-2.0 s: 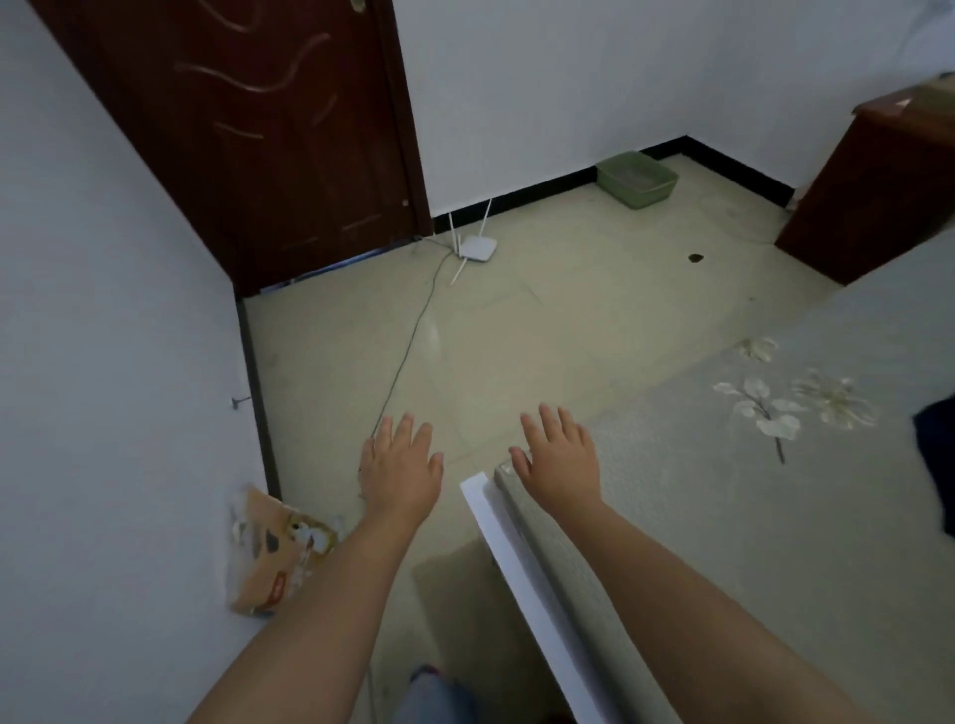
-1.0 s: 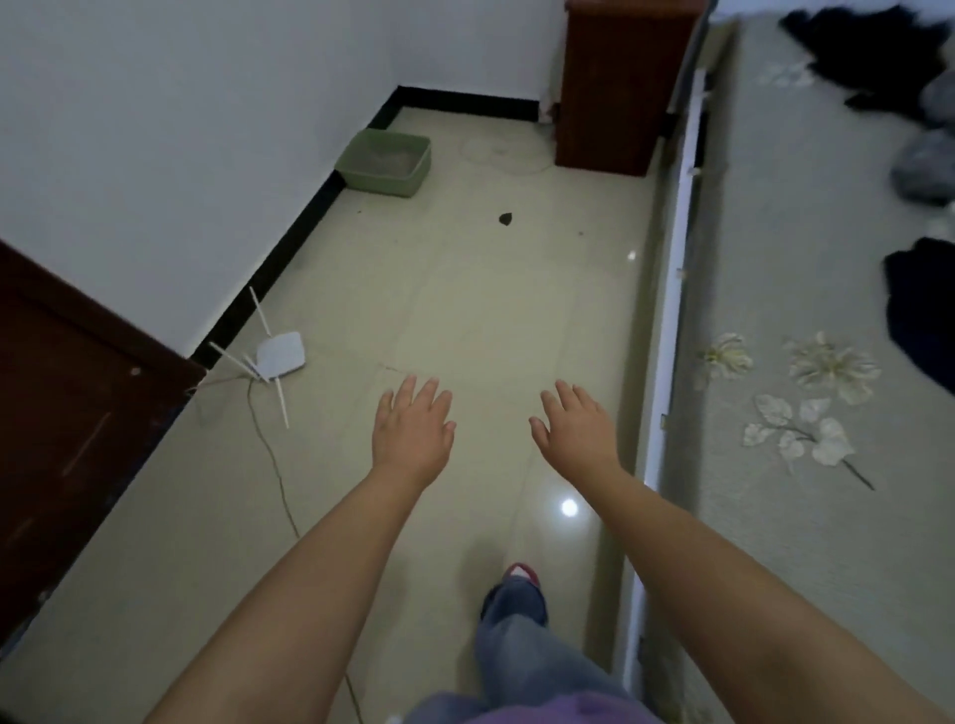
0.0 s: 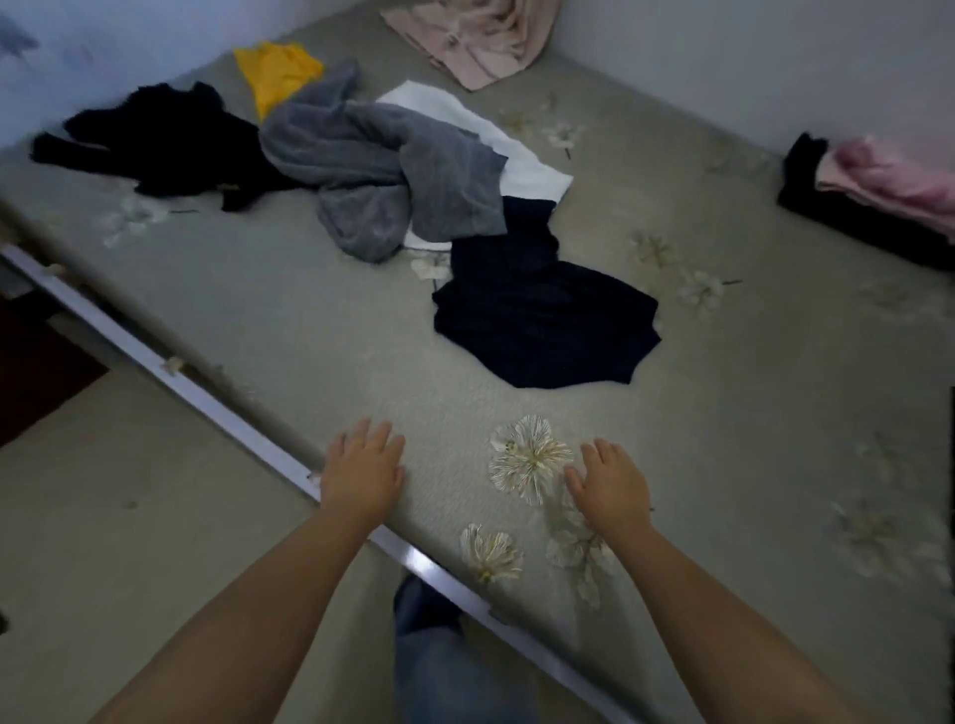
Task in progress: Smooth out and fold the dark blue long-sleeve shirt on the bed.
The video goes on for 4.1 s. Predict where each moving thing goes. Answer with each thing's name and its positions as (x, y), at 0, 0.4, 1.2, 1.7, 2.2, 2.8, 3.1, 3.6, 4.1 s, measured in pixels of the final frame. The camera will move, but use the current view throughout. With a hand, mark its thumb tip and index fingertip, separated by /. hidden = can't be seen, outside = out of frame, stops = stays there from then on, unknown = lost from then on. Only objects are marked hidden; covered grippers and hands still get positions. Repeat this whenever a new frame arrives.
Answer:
dark blue long-sleeve shirt: (540, 311) (540, 311) (534, 302) (525, 336) (513, 329) (515, 330) (565, 272) (737, 90) (625, 440)
left hand: (401, 454)/(400, 419) (426, 378)/(426, 356) (498, 386)/(502, 379) (498, 337)/(488, 345) (459, 350)/(477, 349) (506, 308)/(497, 319) (542, 164)/(530, 182) outside unknown
right hand: (568, 463)/(582, 440) (548, 416)/(559, 407) (524, 403)/(522, 405) (576, 478)/(581, 482) (573, 410)/(578, 408) (607, 387)/(603, 385) (686, 245)/(681, 244) outside unknown

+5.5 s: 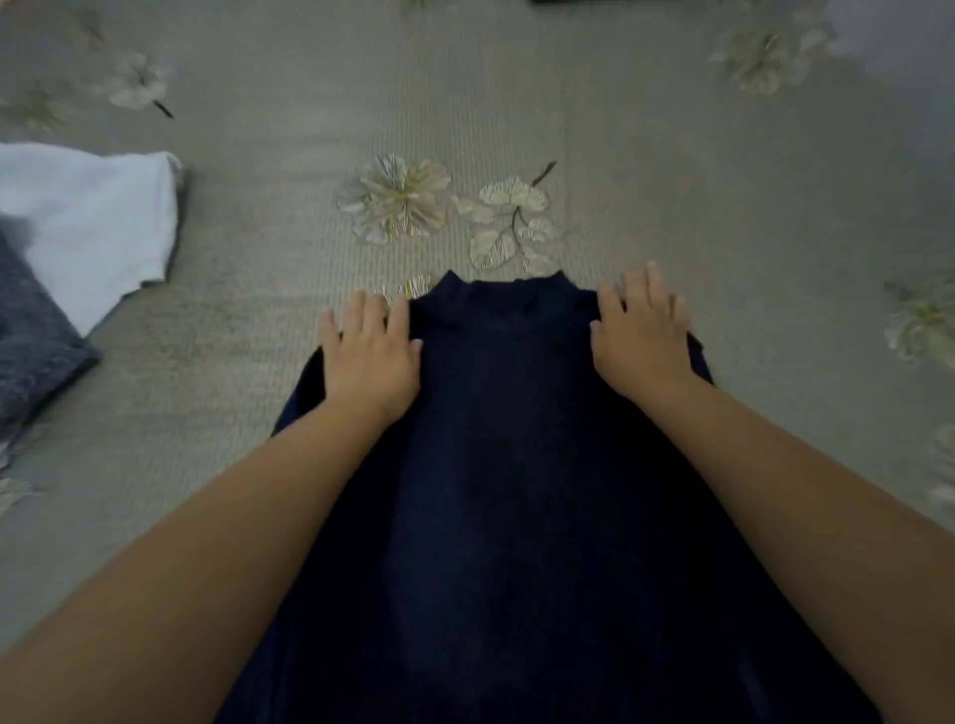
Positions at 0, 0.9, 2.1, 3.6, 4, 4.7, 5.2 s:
dark blue long-sleeve shirt: (515, 522) (522, 537) (548, 610) (524, 643) (528, 596) (550, 526) (547, 540)
left hand: (412, 333)/(391, 285) (467, 386)/(436, 338) (585, 480)/(555, 418) (401, 565)/(363, 530) (363, 485)/(371, 488) (390, 379)/(387, 371) (424, 473)/(431, 460)
right hand: (601, 319)/(608, 278) (647, 309)/(660, 296) outside (764, 464)/(743, 459) (740, 441)/(706, 412) (773, 348)/(762, 334) (771, 514)/(751, 485)

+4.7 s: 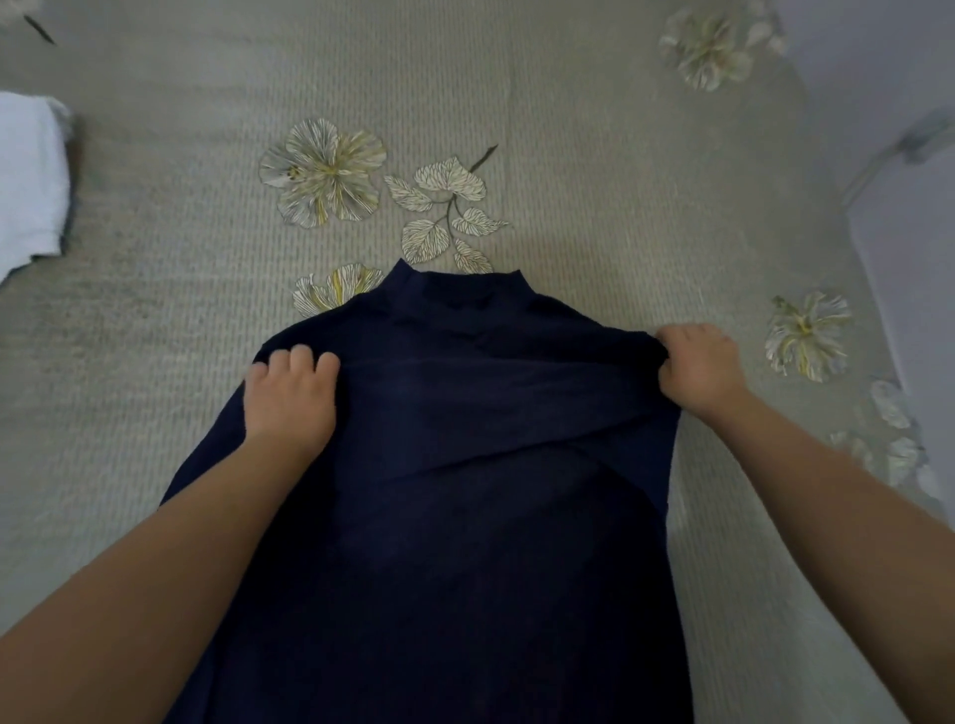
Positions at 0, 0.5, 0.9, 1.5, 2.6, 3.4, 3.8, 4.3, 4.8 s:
dark blue long-sleeve shirt: (463, 515) (457, 529) (454, 547) (453, 542) (459, 561) (474, 617) (397, 719) (402, 669) outside
left hand: (315, 379)/(312, 368) (347, 469)/(353, 457) (352, 438)/(347, 455) (298, 447)/(319, 470) (334, 502)/(352, 428) outside (2, 658)/(36, 648) outside (224, 588)/(191, 515)
right hand: (671, 359)/(666, 343) (649, 504)/(635, 481) (669, 436)/(680, 397) (688, 335)/(691, 359) (684, 517)/(662, 456) (413, 644)/(418, 571) (345, 687)/(370, 610) outside/(163, 710) (591, 504)/(566, 511)

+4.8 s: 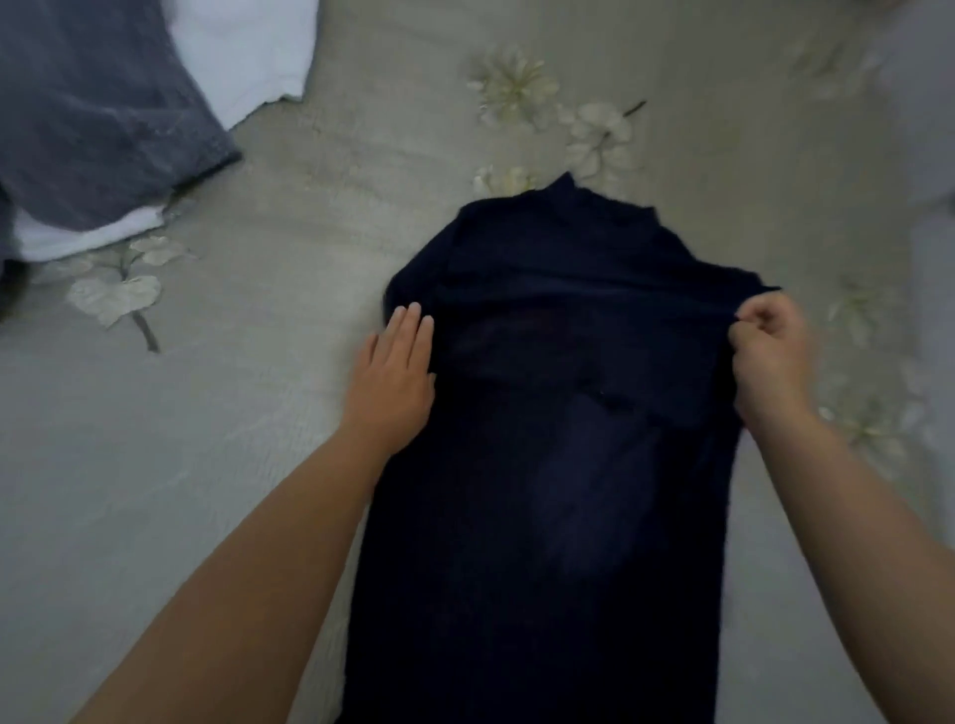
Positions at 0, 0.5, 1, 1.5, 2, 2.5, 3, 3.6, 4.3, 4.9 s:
dark blue long-sleeve shirt: (560, 455) (585, 421) (601, 400) (590, 381) (564, 419) (556, 449) (574, 466) (563, 498) (578, 485) (561, 664)
left hand: (430, 366)/(418, 306) (463, 293)/(461, 280) (501, 226)/(502, 246) (438, 206)/(434, 203) (482, 354)/(458, 306) (468, 542)/(420, 530) (527, 696)/(464, 651) outside outside/(370, 687) outside
right hand: (731, 339)/(734, 321) (684, 370)/(695, 340) (700, 348)/(687, 350) (700, 313)/(697, 313) (685, 394)/(695, 359) (696, 609)/(700, 597) (697, 720)/(733, 652) outside outside/(690, 717) outside

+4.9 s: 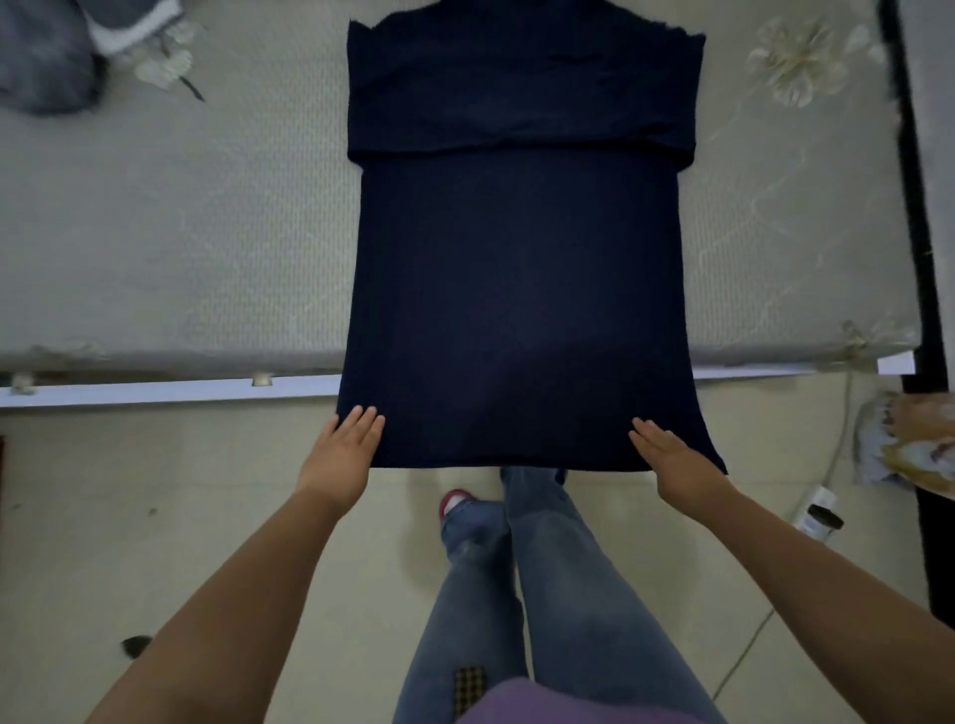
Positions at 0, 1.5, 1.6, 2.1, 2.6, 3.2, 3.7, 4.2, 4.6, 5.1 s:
dark blue long-sleeve shirt: (522, 239) (522, 158) (521, 159) (519, 144) (519, 144) (590, 161) (555, 129) (537, 145) (536, 157) (555, 144)
left hand: (352, 444)/(377, 398) (386, 3)/outside (386, 12)/outside (531, 94)/(528, 75) (633, 55)/(642, 52) (693, 46)/(701, 47) outside (411, 87)/(470, 57) (453, 126)/(495, 87) (497, 93)/(532, 70)
right hand: (665, 459)/(628, 414) (642, 20)/(638, 26) (637, 22)/outside (645, 96)/(659, 106) (647, 168)/(685, 178) (737, 177)/(743, 179) (561, 160)/(583, 132) (433, 205)/(484, 178) (473, 181)/(512, 140) (523, 214)/(547, 169)

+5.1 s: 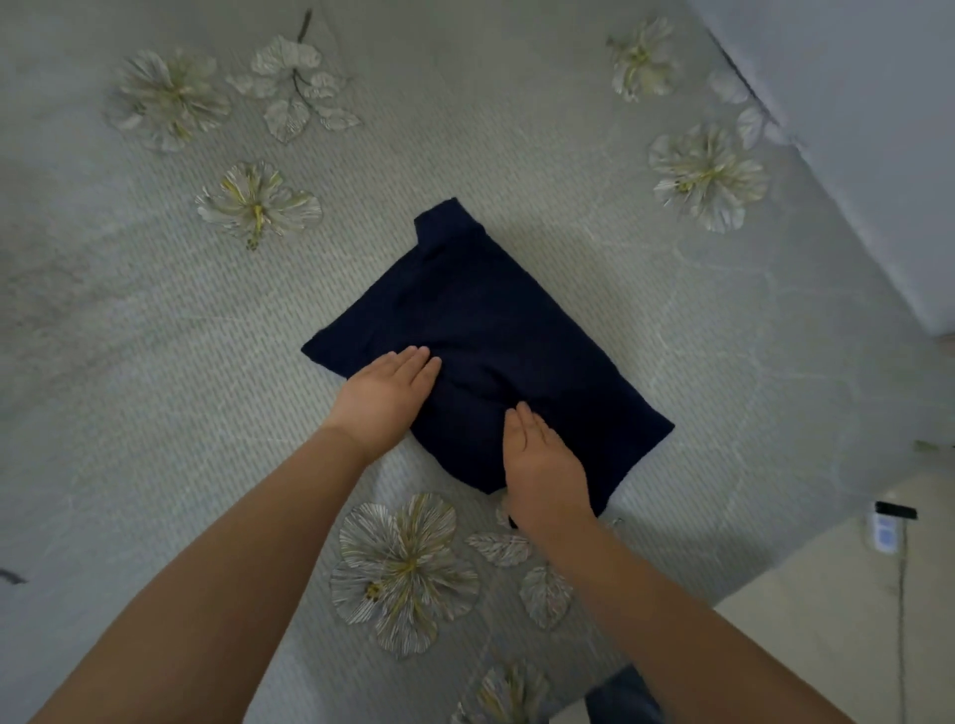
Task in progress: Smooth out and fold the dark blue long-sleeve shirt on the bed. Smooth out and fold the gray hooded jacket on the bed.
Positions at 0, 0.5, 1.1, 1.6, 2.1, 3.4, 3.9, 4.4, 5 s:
dark blue long-sleeve shirt: (492, 366) outside hidden hidden outside outside outside outside outside
left hand: (412, 387)/(440, 339) outside unknown
right hand: (521, 524)/(520, 451) outside unknown

